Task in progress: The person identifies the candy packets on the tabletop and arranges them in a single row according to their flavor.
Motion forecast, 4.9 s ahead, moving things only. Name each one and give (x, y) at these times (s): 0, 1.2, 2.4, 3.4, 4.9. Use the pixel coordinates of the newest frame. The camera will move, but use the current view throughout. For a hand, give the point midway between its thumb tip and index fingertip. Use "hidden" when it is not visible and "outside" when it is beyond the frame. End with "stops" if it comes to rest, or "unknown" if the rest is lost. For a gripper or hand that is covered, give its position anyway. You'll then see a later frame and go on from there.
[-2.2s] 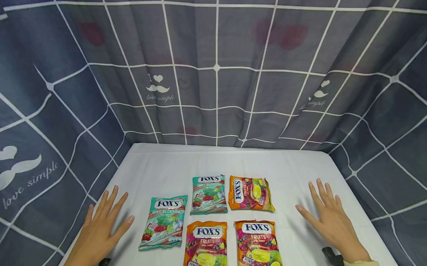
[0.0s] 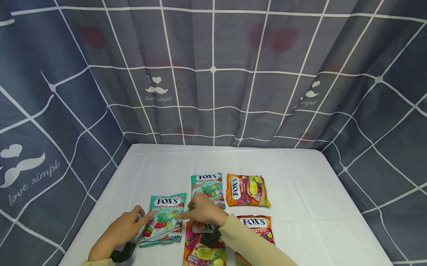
teal Fox's mint candy packet: (164, 219) (164, 217) (150, 179) (144, 172) (141, 173)
left hand: (146, 219) (149, 219) (136, 178) (127, 168) (134, 161)
right hand: (180, 215) (176, 222) (159, 183) (150, 174) (161, 167)

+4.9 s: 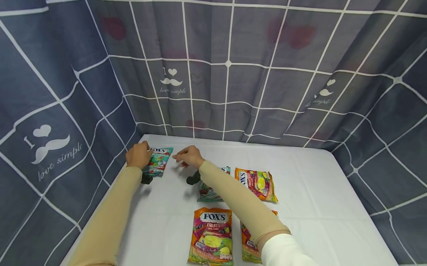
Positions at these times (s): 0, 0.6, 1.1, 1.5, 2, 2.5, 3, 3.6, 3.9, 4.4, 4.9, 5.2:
teal Fox's mint candy packet: (212, 187) (212, 187) (212, 187) (212, 187) (216, 183) (216, 183) (212, 181) (200, 167) (193, 160) (188, 161) stops
left hand: (147, 151) (172, 158) (195, 178) (199, 186) (200, 187) (200, 186) (197, 182) (185, 166) (178, 160) (172, 160) stops
right hand: (173, 157) (198, 159) (222, 175) (226, 184) (226, 187) (226, 186) (223, 183) (210, 170) (202, 164) (195, 163) stops

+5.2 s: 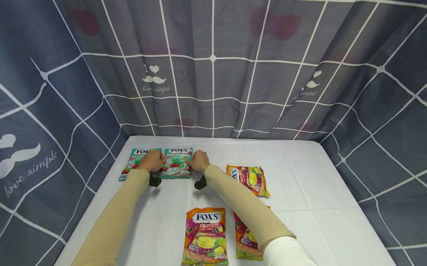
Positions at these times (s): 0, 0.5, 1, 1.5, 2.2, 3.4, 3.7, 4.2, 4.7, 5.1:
left hand: (161, 164) (161, 164) (160, 165) (169, 160) (204, 170) (230, 188) (231, 186) (230, 184) (230, 182) (226, 176)
right hand: (186, 165) (186, 165) (188, 164) (194, 165) (221, 172) (261, 183) (261, 184) (260, 184) (259, 184) (255, 181)

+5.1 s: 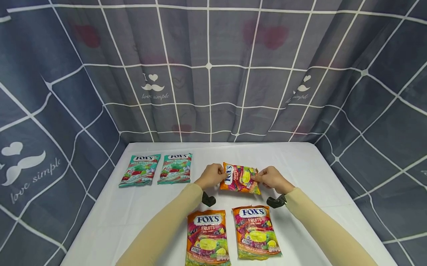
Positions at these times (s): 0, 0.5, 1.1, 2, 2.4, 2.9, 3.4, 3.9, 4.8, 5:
orange Fox's fruit candy packet: (240, 179) (227, 169) (214, 163) (214, 164) (213, 163) (211, 165) (206, 163) stops
right hand: (253, 181) (236, 178) (211, 176) (206, 177) (206, 177) (207, 178) (213, 180) (221, 205) (220, 235) (219, 237)

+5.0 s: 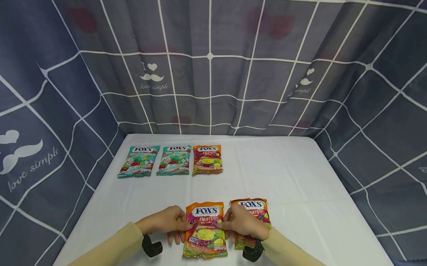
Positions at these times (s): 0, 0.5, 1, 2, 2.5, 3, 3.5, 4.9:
orange Fox's fruit candy packet: (205, 230) (205, 230) (205, 230) (221, 196) (231, 179) (240, 164) (242, 158) (242, 159)
left hand: (187, 233) (186, 232) (187, 230) (203, 198) (215, 181) (225, 165) (228, 158) (228, 160)
right hand: (218, 229) (218, 230) (219, 228) (235, 195) (244, 178) (252, 163) (253, 157) (252, 157)

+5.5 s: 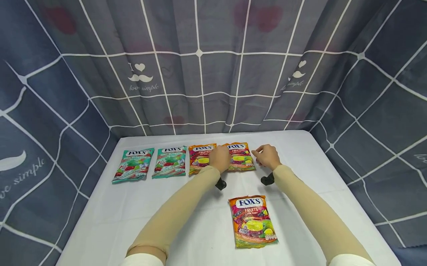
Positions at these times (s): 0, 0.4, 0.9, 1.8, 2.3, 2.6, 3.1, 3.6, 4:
orange Fox's fruit candy packet: (253, 222) (253, 222) (253, 222) (253, 222) (253, 222) (253, 221) (255, 219) (260, 202) (266, 182)
left hand: (227, 157) (231, 175) (226, 218) (235, 231) (236, 231) (236, 230) (238, 225) (244, 207) (250, 187)
right hand: (254, 154) (259, 170) (270, 204) (266, 222) (266, 223) (267, 222) (269, 220) (274, 204) (279, 185)

